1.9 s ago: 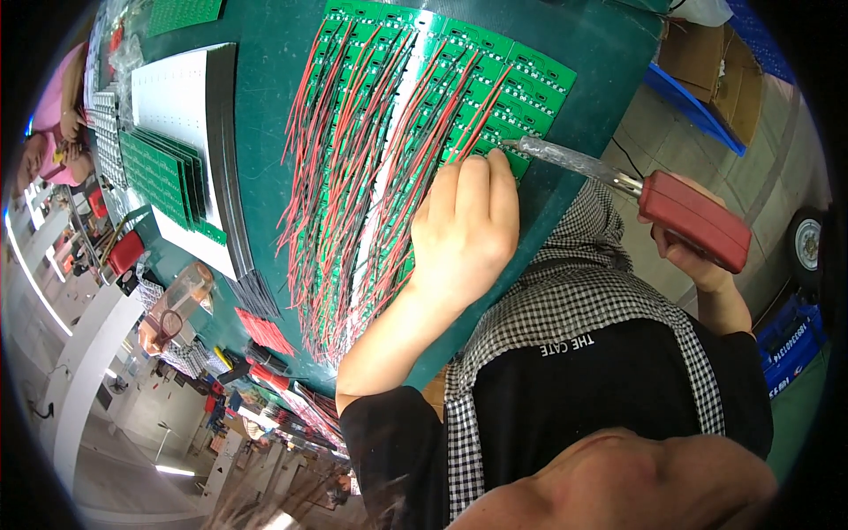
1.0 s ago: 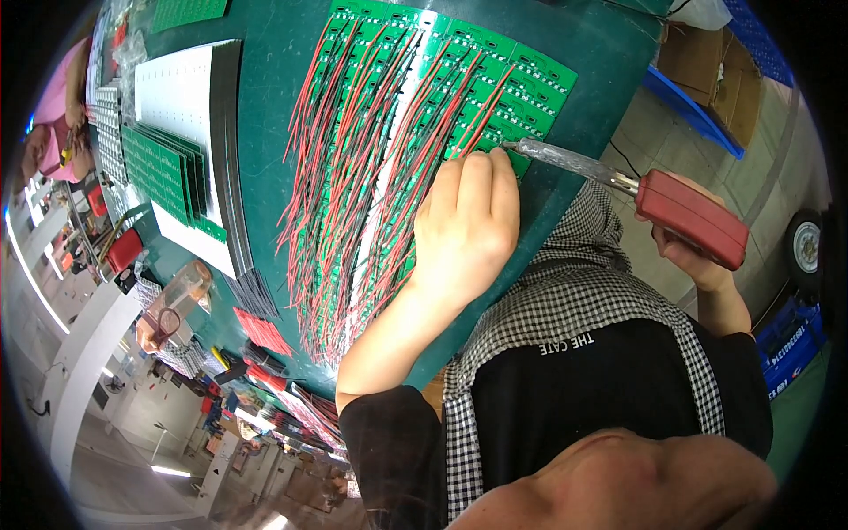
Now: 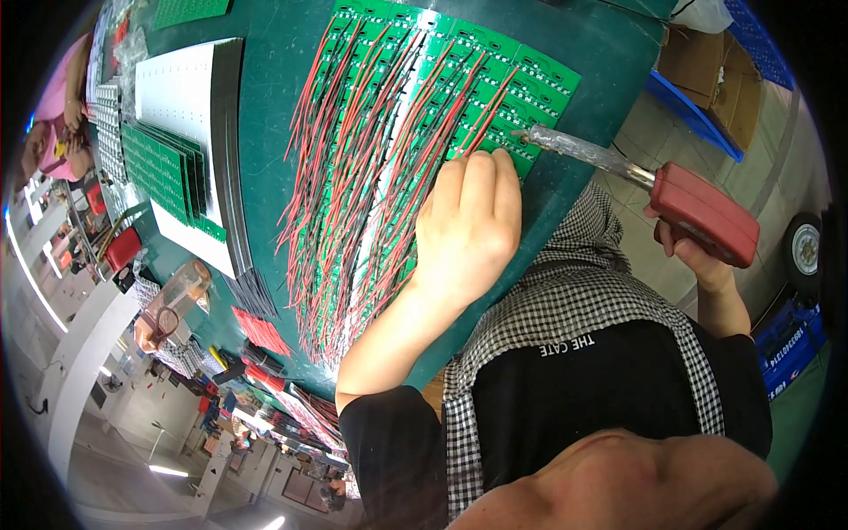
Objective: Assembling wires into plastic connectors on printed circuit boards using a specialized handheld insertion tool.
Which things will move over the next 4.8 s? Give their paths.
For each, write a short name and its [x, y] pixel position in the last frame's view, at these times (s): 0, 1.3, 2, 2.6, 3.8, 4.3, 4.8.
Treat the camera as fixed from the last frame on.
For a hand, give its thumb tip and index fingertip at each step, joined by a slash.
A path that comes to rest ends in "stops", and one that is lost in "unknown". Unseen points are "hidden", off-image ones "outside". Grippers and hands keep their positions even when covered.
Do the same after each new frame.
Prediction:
left hand: [492, 185]/[495, 153] [490, 183]/[493, 151] [491, 179]/[493, 147] [457, 197]/[457, 162] [501, 166]/[508, 144] [501, 176]/[503, 146] [509, 143]/[506, 128]

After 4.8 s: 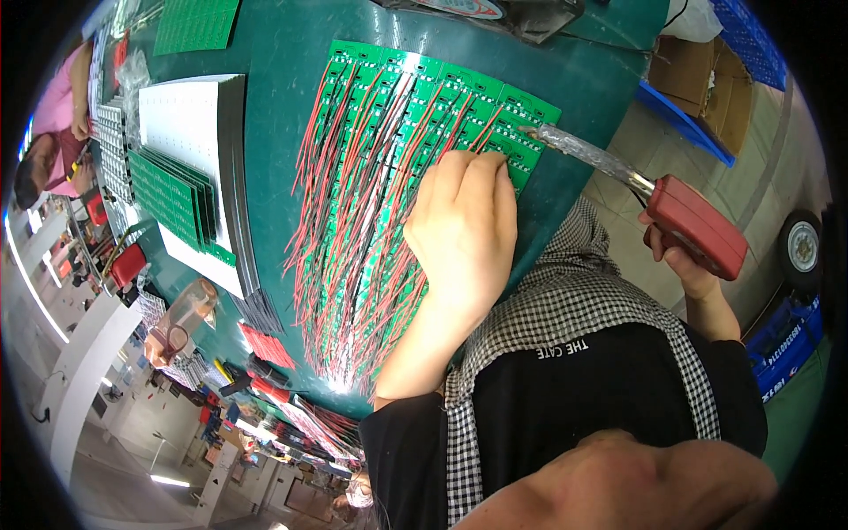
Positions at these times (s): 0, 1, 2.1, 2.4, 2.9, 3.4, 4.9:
red soldering gun: [673, 208] [658, 218] [675, 207] [677, 210] [697, 177] [676, 177] [663, 189]
right hand: [662, 257]/[660, 178] [649, 261]/[660, 184] [664, 258]/[666, 180] [664, 262]/[666, 194] [684, 221]/[680, 176] [661, 225]/[654, 176] [656, 237]/[655, 164]

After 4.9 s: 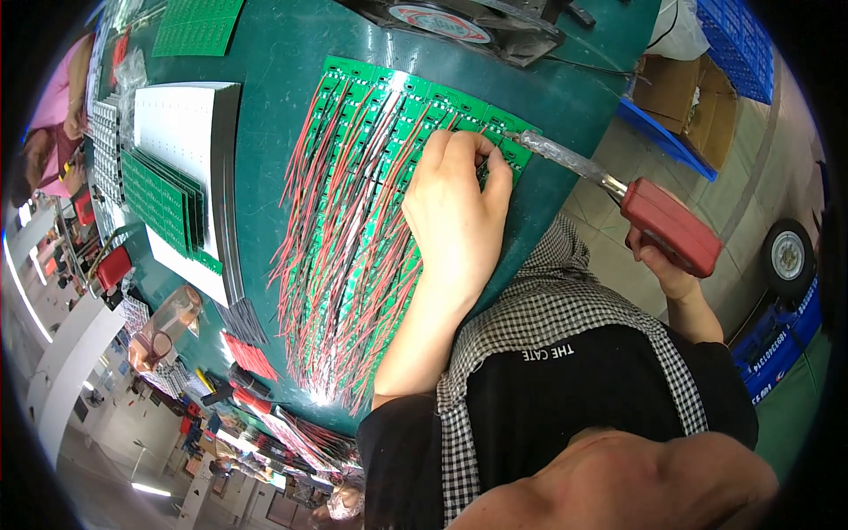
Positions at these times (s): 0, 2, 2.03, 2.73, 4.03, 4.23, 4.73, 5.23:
red soldering gun: [647, 209] [735, 305] [718, 301] [686, 318] [682, 240] [660, 256] [604, 307] [397, 367]
small bunch of red wires: hidden hidden hidden [259, 343] [252, 354] [254, 337] [261, 354] [395, 391]
left hand: [492, 159]/[481, 156] [276, 353]/[256, 357] [276, 351]/[255, 355] [272, 341]/[260, 344] [249, 352]/[246, 347] [253, 339]/[250, 334] [262, 355]/[259, 346] [400, 389]/[409, 377]
right hand: [640, 256]/[639, 185] [758, 288]/[770, 253] [741, 285]/[754, 247] [643, 331]/[648, 293] [656, 252]/[658, 214] [620, 282]/[634, 237] [571, 324]/[588, 287] [433, 370]/[388, 368]

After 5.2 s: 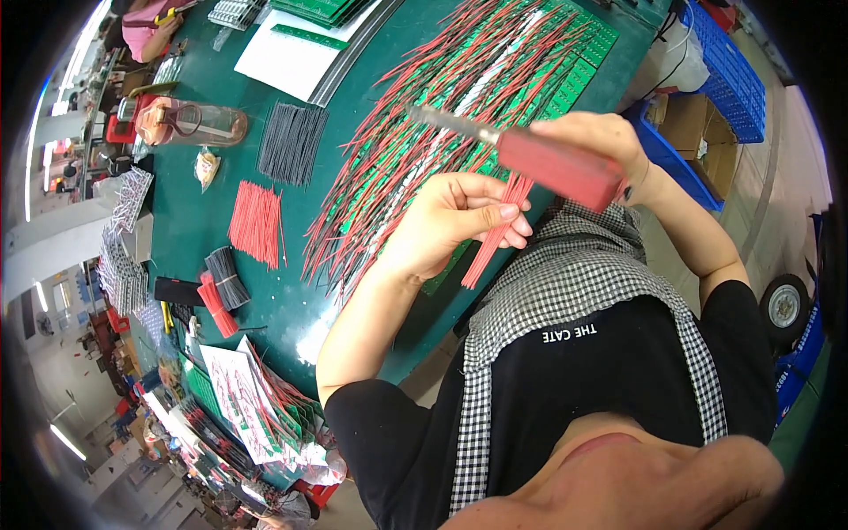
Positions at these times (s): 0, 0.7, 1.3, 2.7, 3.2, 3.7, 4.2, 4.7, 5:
red soldering gun: [530, 155] [598, 230] [477, 182] [549, 256] [545, 263] [552, 258] [530, 253] [547, 227] [553, 188]
small bunch of red wires: [498, 228] [420, 308] [412, 323] [409, 314] [410, 317] [408, 316] [401, 309] [409, 295] [424, 279]
left hand: [516, 208]/[524, 205] [442, 301]/[438, 287] [434, 309]/[431, 297] [424, 301]/[422, 288] [426, 304]/[423, 290] [425, 301]/[422, 288] [417, 307]/[414, 296] [427, 292]/[428, 280] [439, 274]/[444, 263]
right hand: [565, 181]/[536, 126] [598, 261]/[577, 217] [510, 221]/[475, 209] [554, 288]/[545, 259] [556, 295]/[531, 242] [560, 288]/[536, 245] [548, 284]/[520, 239] [562, 262]/[546, 230] [557, 247]/[543, 213]

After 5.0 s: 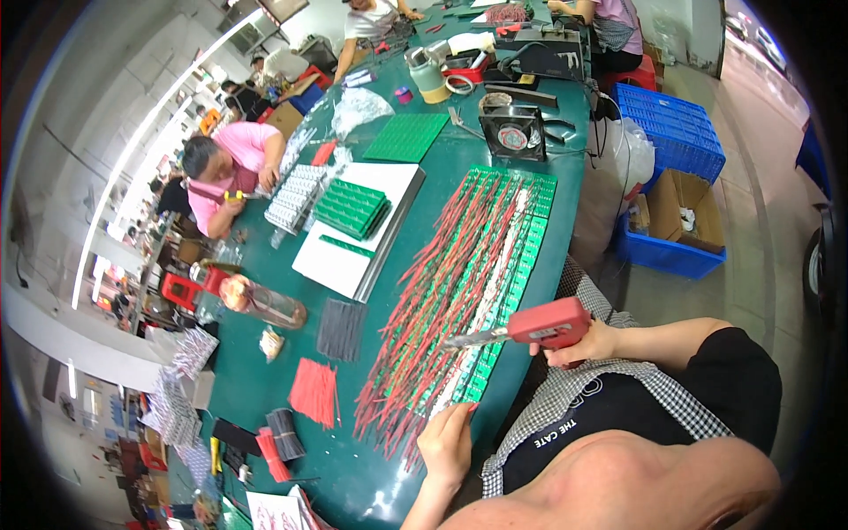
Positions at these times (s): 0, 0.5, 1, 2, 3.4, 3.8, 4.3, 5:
red soldering gun: [533, 325] [496, 316] [519, 284] [514, 272] [506, 267] [505, 270] stops
small bunch of red wires: [453, 420] [504, 378] [527, 354] [525, 348] [522, 338] [523, 339] [521, 345] [521, 346]
left hand: [465, 415]/[467, 405] [512, 356]/[516, 358] [535, 325]/[540, 326] [526, 322]/[534, 323] stops
right hand: [549, 366]/[532, 346] [525, 351]/[492, 295] [549, 319]/[518, 262] [543, 307]/[514, 250] [534, 303]/[506, 245] [535, 308]/[505, 250] [537, 311]/[506, 251] [538, 317]/[506, 254]

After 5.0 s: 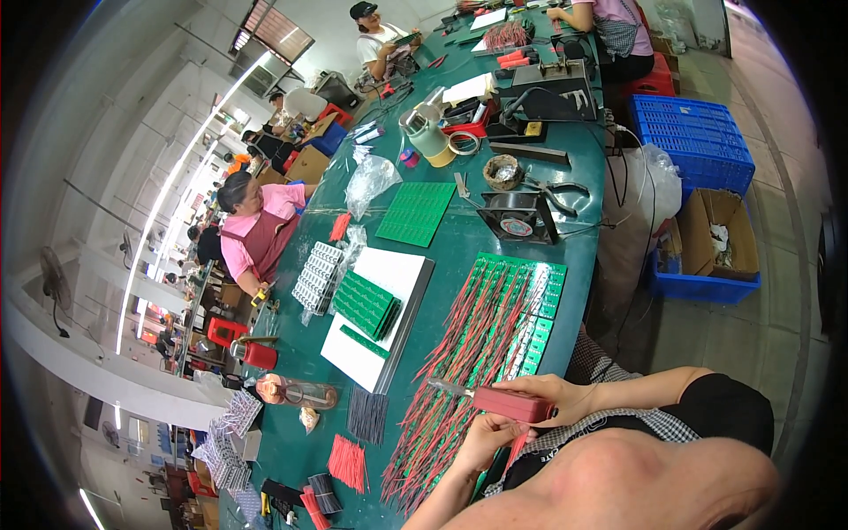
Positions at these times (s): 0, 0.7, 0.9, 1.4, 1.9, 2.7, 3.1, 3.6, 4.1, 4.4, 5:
red soldering gun: [496, 401] [495, 405] [490, 412] [484, 409] [480, 409] [469, 403] [469, 413] [465, 423] [463, 430] [465, 429] [475, 419]
small bunch of red wires: [517, 445] [517, 449] [514, 454] [512, 450] [510, 447] [505, 448] [504, 454] [502, 460] [497, 465] [497, 463] [505, 459]
left hand: [523, 425]/[529, 420] [527, 429]/[532, 426] [526, 435]/[532, 427] [519, 433]/[526, 429] [515, 435]/[523, 426] [511, 455]/[521, 446] [512, 456]/[522, 447] [508, 460]/[518, 450] [515, 454]/[525, 441] [513, 447]/[522, 432] [518, 432]/[524, 418]
right hand: [527, 434]/[496, 384] [525, 434]/[494, 388] [523, 441]/[489, 395] [516, 440]/[483, 394] [512, 440]/[480, 393] [508, 437]/[468, 388] [507, 443]/[468, 398] [507, 450]/[464, 405] [500, 452]/[461, 413] [504, 456]/[461, 409] [513, 447]/[475, 402]

